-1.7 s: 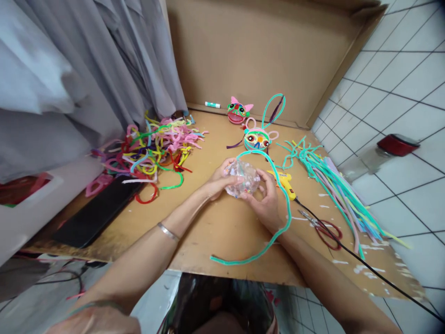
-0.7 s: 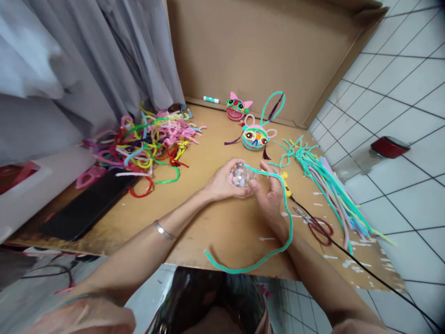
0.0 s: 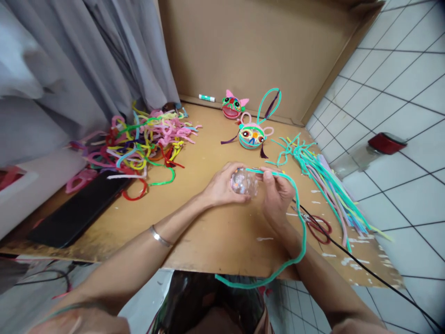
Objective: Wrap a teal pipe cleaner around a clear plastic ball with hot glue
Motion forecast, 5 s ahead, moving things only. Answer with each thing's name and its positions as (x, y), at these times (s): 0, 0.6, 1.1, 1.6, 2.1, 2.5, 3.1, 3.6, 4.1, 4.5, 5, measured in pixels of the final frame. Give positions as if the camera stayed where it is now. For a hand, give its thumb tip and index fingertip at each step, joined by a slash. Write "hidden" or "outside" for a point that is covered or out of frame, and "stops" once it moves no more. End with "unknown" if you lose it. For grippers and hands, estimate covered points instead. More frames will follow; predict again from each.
clear plastic ball: (244, 184) (240, 180) (244, 184) (245, 190) (246, 188) (246, 188) (236, 172) (239, 175) (237, 174) (235, 174) (233, 170)
long teal pipe cleaner: (304, 230) (307, 241) (296, 245) (287, 245) (284, 243) (283, 244) (286, 220) (301, 225) (304, 232) (325, 266) (345, 200)
left hand: (250, 198)/(248, 170) (246, 195)/(248, 167) (247, 203)/(251, 176) (249, 211)/(254, 176) (250, 210)/(252, 171) (250, 209)/(253, 174) (244, 180)/(234, 157) (244, 187)/(238, 163) (244, 185)/(237, 161) (242, 183)/(235, 160) (238, 175)/(231, 157)
right hand: (266, 172)/(257, 172) (253, 185)/(248, 179) (258, 185)/(254, 163) (261, 176)/(249, 172) (264, 174)/(250, 171) (268, 171)/(256, 163) (253, 176)/(257, 163) (257, 174)/(255, 162) (266, 178)/(254, 176) (303, 256)/(280, 224) unknown

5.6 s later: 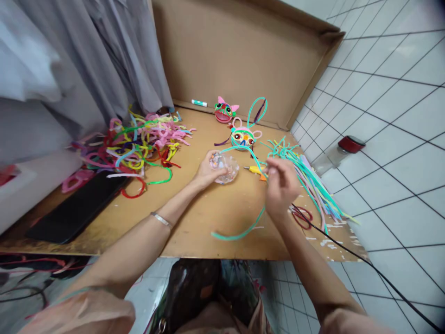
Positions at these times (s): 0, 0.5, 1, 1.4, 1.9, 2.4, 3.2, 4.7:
clear plastic ball: (225, 168) (229, 169) (232, 175) (231, 175) (231, 175) (229, 172) (229, 172) (234, 178)
long teal pipe cleaner: (266, 186) (267, 205) (282, 203) (279, 208) (281, 213) (277, 206) (273, 193) (281, 212)
left hand: (230, 171)/(221, 156) (233, 177)/(226, 157) (237, 184)/(232, 162) (237, 184)/(233, 164) (239, 186)/(235, 165) (235, 177)/(228, 158) (227, 162)/(228, 159) (241, 189)/(239, 168)
right hand: (273, 172)/(267, 164) (246, 170)/(248, 166) (246, 167)/(234, 169) (241, 170)/(231, 168) (244, 168)/(234, 171) (234, 174)/(236, 159) (228, 180)/(235, 159) (242, 168)/(238, 167)

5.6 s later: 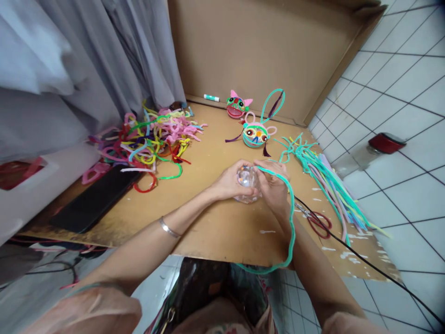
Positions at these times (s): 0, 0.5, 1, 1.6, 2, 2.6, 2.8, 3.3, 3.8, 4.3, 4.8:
clear plastic ball: (247, 182) (236, 167) stops
long teal pipe cleaner: (292, 225) (279, 209) (282, 205) (281, 204) (280, 211) stops
yellow hot glue gun: (276, 173) (274, 171) (277, 168) (276, 153) stops
left hand: (257, 193)/(253, 171) (241, 167)/(233, 152) (243, 171)/(234, 154) (245, 173)/(236, 155) (246, 178)/(239, 157) stops
right hand: (256, 168)/(250, 165) (277, 169)/(282, 172) (275, 171)/(282, 169) (273, 163)/(280, 158) stops

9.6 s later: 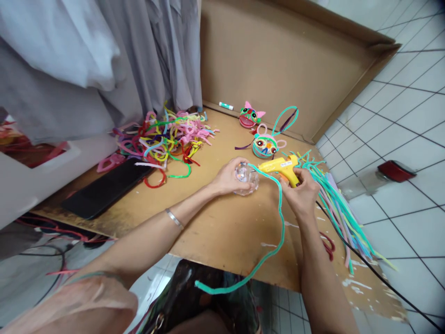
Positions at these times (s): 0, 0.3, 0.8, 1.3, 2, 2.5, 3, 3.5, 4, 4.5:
long teal pipe cleaner: (283, 229) (282, 227) (282, 230) (280, 231) (290, 232) (289, 233) (287, 234) (287, 234) (289, 234) (293, 236)
yellow hot glue gun: (282, 167) (289, 165) (281, 182) (283, 181) (287, 179) stops
right hand: (279, 177)/(288, 173) (285, 176)/(292, 174) (276, 177)/(283, 178) (266, 182)/(262, 172) (271, 180)/(263, 179) (267, 182)/(260, 182) (263, 184)/(255, 186) stops

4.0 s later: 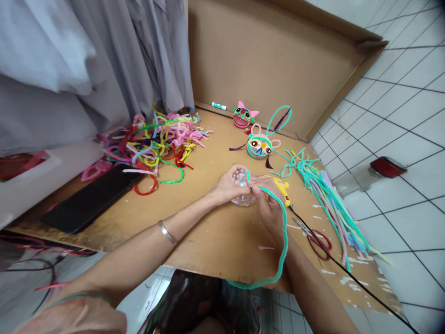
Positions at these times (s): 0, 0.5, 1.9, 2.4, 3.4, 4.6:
left hand: (251, 191)/(246, 172) (252, 190)/(247, 173) (253, 191)/(246, 171) (247, 199)/(245, 172) (249, 196)/(248, 171) (250, 206)/(252, 171)

